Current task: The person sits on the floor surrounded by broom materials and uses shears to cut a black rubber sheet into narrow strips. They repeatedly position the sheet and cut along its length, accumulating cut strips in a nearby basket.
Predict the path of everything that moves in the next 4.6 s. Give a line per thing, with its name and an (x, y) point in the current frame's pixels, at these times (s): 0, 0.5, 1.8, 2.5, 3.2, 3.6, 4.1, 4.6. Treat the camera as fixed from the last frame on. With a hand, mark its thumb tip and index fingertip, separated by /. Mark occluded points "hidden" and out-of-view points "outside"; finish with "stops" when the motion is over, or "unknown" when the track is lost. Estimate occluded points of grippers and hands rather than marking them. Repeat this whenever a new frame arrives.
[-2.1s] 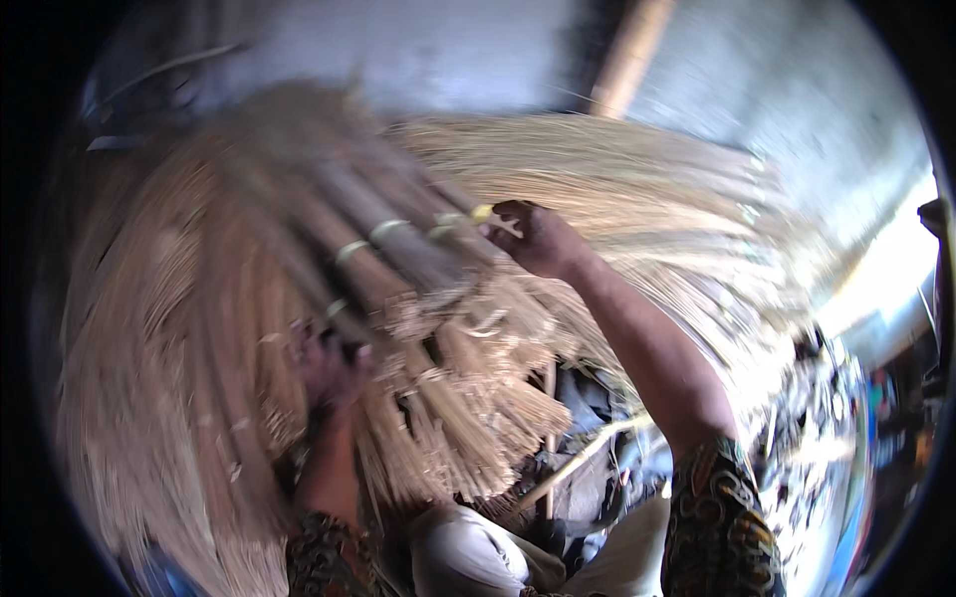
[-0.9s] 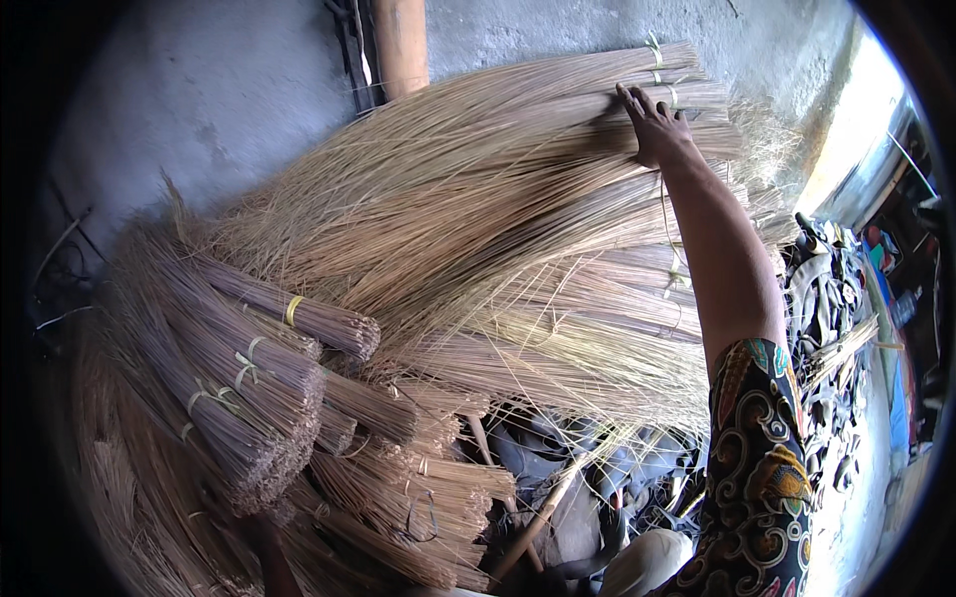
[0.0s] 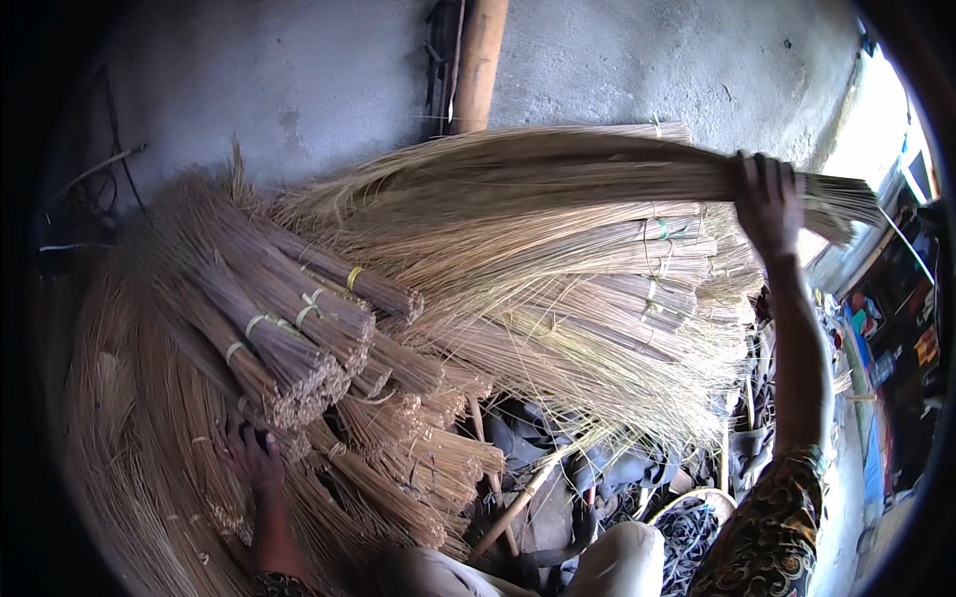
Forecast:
thick tied straw bundle: (627, 179) (824, 51) (246, 298) stops
slim golden tied straw bundle: (530, 228) (530, 228) (530, 228) (551, 223) (864, 384) (700, 466) (192, 454) (216, 450)
left hand: (267, 436)/(248, 427) (277, 428)/(256, 419) (260, 432)/(244, 426) (243, 440)/(221, 425) (260, 418)/(243, 407) (288, 504)/(281, 474) (287, 535)/(271, 495) (482, 561)/(496, 513)
right hand: (745, 184)/(743, 148) (811, 77)/(835, 38) (613, 254)/(624, 227) (628, 232)/(628, 208) (845, 310)/(854, 329) (634, 541)/(654, 470) outside/(320, 524) (798, 565)/(786, 542)

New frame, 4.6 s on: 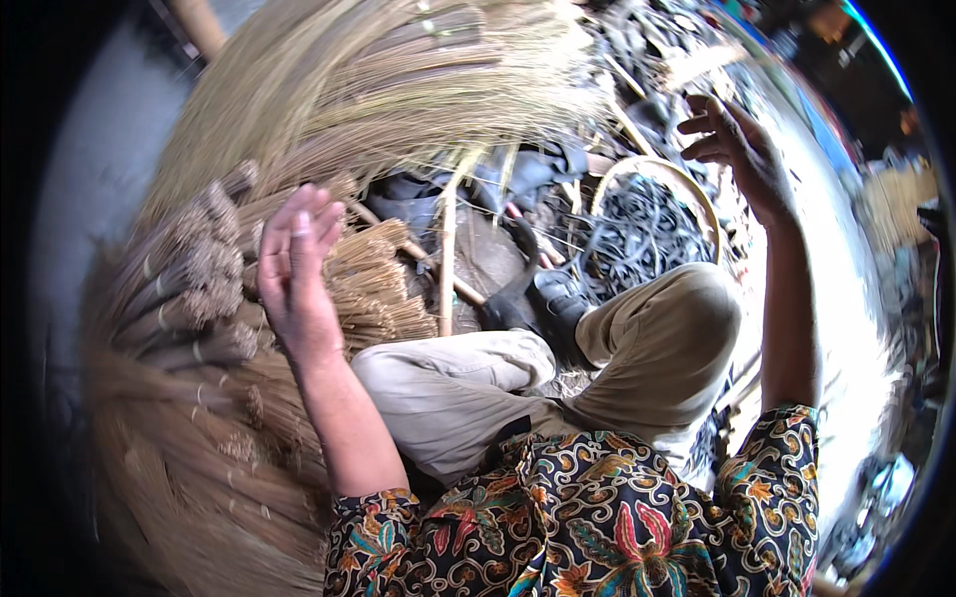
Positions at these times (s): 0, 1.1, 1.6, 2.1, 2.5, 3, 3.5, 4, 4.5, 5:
black rubber sheet piece: (523, 251) (527, 229) (557, 215) (500, 214) (545, 202) (454, 174) (335, 166) (345, 146) (338, 152) (290, 172)
left hand: (286, 221)/(297, 193) (548, 320)/(544, 288) (579, 217)/(584, 181) (499, 167)/(513, 185) (555, 181)/(551, 179) (474, 151)/(465, 148) (355, 145)/(356, 149) (364, 127)/(361, 132) (355, 130)/(356, 134) (313, 148)/(314, 151)
right hand: (710, 102)/(682, 100) (535, 223)/(530, 223) (620, 190)/(601, 187) (539, 228)/(529, 240) (563, 221)/(550, 235) (801, 271)/(789, 256) (659, 478)/(649, 483) (606, 524)/(598, 526) (650, 462)/(645, 467) (647, 362)/(645, 364)

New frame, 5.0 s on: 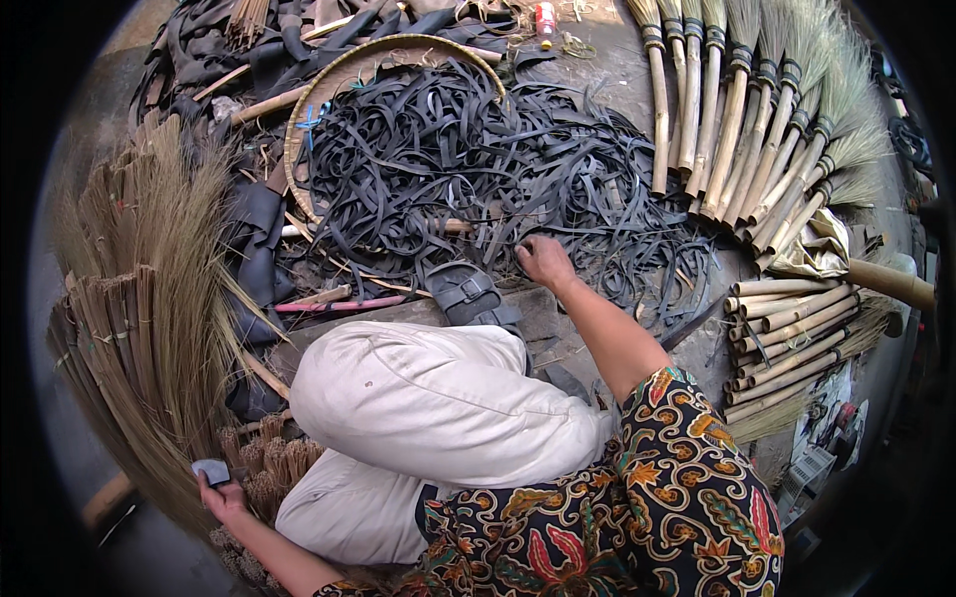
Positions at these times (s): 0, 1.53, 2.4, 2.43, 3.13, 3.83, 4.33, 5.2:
black rubber sheet piece: (212, 472) (205, 467) (156, 531) (158, 532) (174, 446) (226, 455) stops
shears with black wrapped handles: hidden (452, 213) (166, 290) (152, 330) (187, 434) (276, 410) (293, 440) (287, 439)
left hand: (196, 468)/(199, 461) (188, 466)/(189, 458) (148, 531)/(136, 506) (151, 532)/(139, 506) (187, 437)/(176, 420) (230, 455)/(231, 439) (239, 456)/(229, 446) (254, 460)/(238, 444)
right hand: (520, 249)/(525, 248) (459, 217)/(466, 211) (103, 254)/(120, 245) (81, 314)/(97, 293) (202, 442)/(186, 399) (305, 444)/(293, 409) (327, 482)/(311, 420) (316, 474)/(315, 425)

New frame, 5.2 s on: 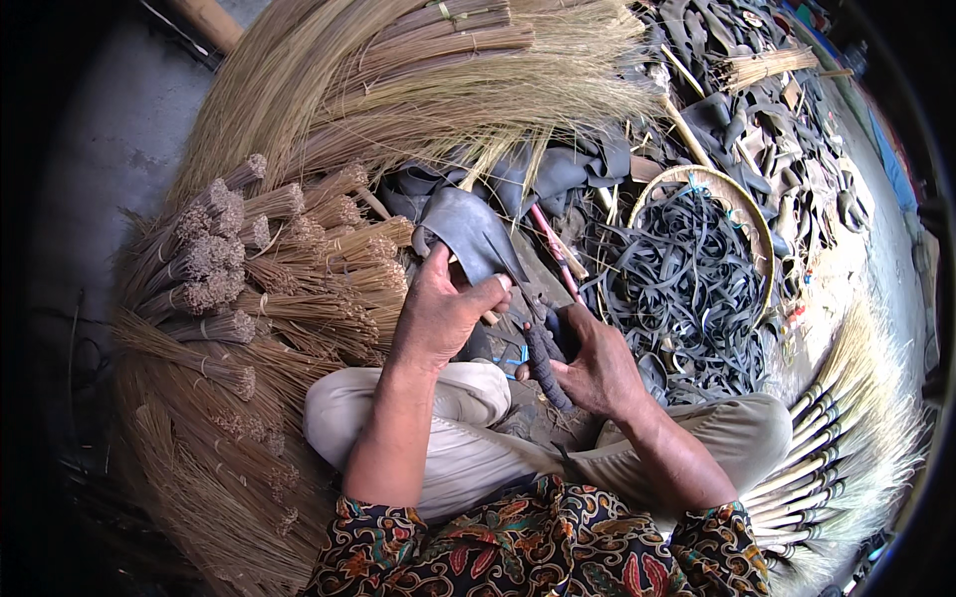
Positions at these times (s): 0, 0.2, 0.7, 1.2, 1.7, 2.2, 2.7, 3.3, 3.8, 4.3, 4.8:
black rubber sheet piece: (469, 233) (480, 244) (485, 248) (490, 248) (483, 245) (470, 242) (471, 242) (470, 248) (480, 260) (477, 278) (476, 297)
shears with black wrapped handles: (533, 310) (534, 308) (538, 304) (536, 306) (529, 304) (530, 310) (531, 308) (525, 307) (523, 300) (511, 309) (507, 313)
left hand: (506, 281)/(490, 241) (509, 278)/(497, 240) (509, 272)/(503, 236) (522, 286)/(508, 236) (510, 283)/(495, 230) (495, 266)/(481, 220) (492, 263)/(479, 219) (489, 266)/(477, 225) (495, 275)/(485, 234) (488, 282)/(471, 237) (487, 286)/(474, 247)
right hand: (521, 364)/(567, 339) (522, 366)/(564, 344) (523, 363)/(568, 337) (524, 359)/(574, 335) (518, 365)/(567, 325) (520, 365)/(565, 334) (525, 361)/(567, 337) (520, 362)/(559, 333) (512, 358)/(558, 326) (507, 358)/(547, 331) (498, 353)/(539, 340)

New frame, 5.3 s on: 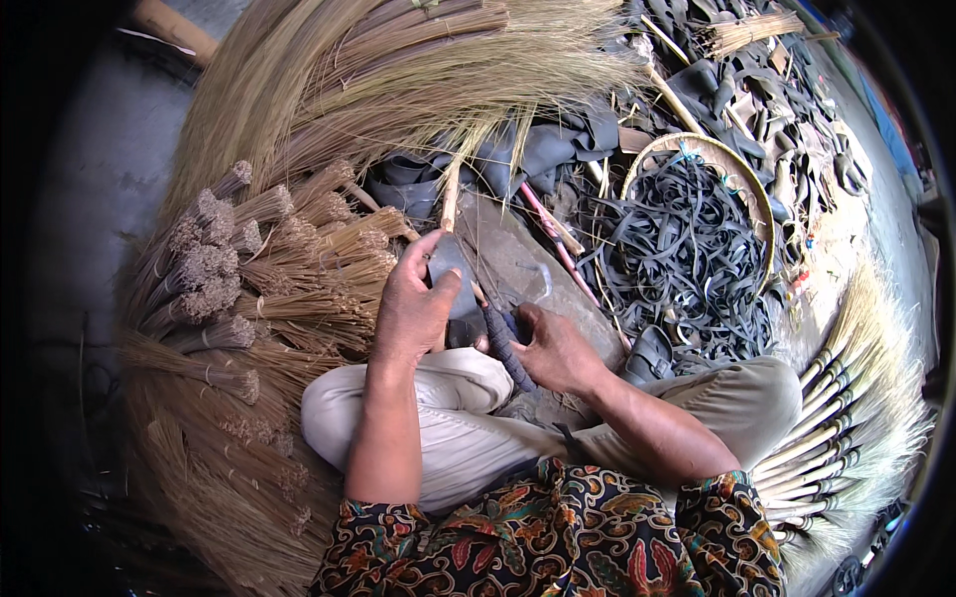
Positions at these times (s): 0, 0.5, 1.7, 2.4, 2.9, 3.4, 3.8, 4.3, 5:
black rubber sheet piece: (453, 276) (474, 279) (424, 211) (444, 223) (465, 234) (460, 241) (455, 247) (464, 242) (443, 228)
shears with black wrapped handles: (487, 301) (514, 271) (523, 308) (519, 305) (514, 289) (511, 291) (511, 293) (517, 289) (504, 294)
left hand: (457, 273)/(445, 237) (472, 245)/(461, 216) (455, 235)/(433, 197) (478, 257)/(462, 213) (491, 264)/(477, 213) (478, 257)/(466, 209) (469, 247)/(462, 209) (472, 249)/(460, 209) (460, 247)/(447, 210)
right hand: (481, 343)/(516, 333) (503, 316)/(518, 283) (511, 368)/(546, 326) (503, 351)/(549, 329) (499, 343)/(551, 315) (498, 343)/(547, 316) (502, 348)/(549, 324) (507, 342)/(551, 317) (496, 343)/(544, 319)

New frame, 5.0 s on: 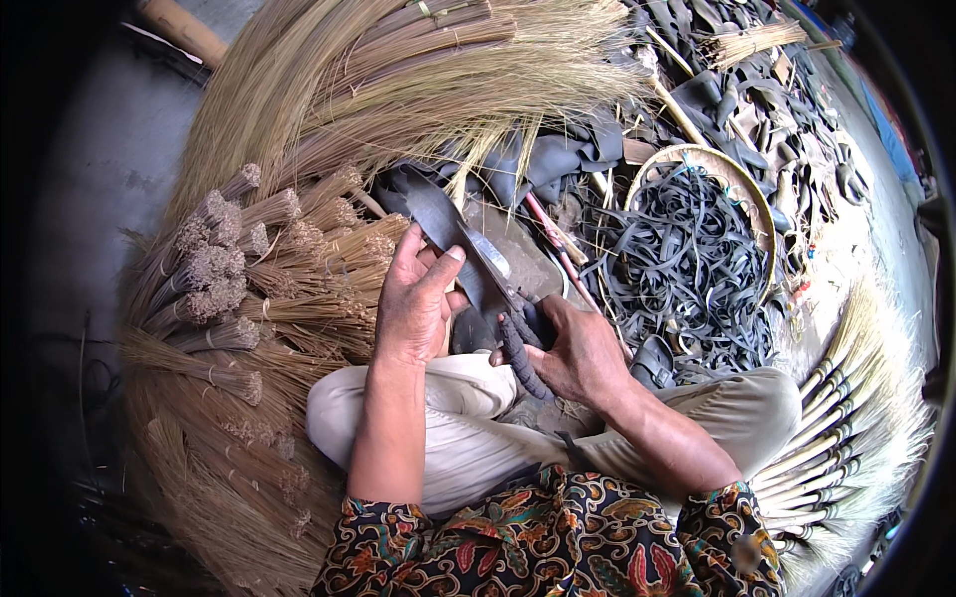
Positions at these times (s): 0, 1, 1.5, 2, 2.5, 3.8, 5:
black rubber sheet piece: (451, 236) (461, 272) (470, 295) (465, 291) (548, 259) (447, 230) (472, 257)
shears with black wrapped handles: (509, 301) (502, 298) (497, 298) (496, 296) (591, 226) (516, 314) (516, 298)
left hand: (468, 254)/(455, 218) (463, 253)/(457, 220) (474, 272)/(470, 242) (468, 274)/(462, 243) (535, 323)/(534, 305) (472, 262)/(459, 224) (477, 262)/(473, 222)
right hand: (501, 350)/(548, 327) (499, 348)/(544, 325) (493, 341)/(539, 318) (498, 334)/(525, 318) (547, 271)/(559, 255) (506, 356)/(533, 340) (500, 348)/(551, 332)

